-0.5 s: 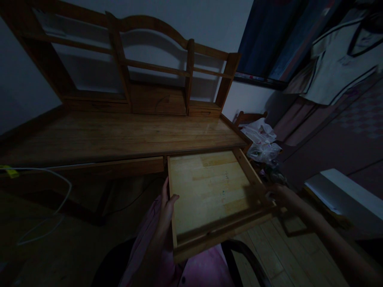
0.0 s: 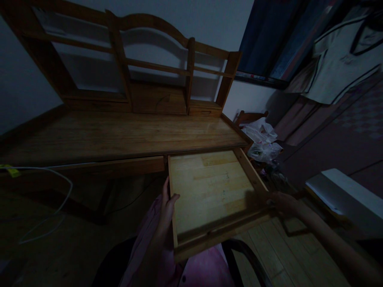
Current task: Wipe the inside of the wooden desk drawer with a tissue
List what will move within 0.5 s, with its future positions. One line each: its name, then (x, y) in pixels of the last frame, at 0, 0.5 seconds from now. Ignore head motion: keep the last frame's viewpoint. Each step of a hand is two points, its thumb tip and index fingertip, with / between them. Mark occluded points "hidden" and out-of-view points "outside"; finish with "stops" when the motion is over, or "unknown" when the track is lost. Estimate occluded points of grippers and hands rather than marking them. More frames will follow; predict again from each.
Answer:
right hand: (277, 205)/(268, 203) (266, 190)/(261, 189)

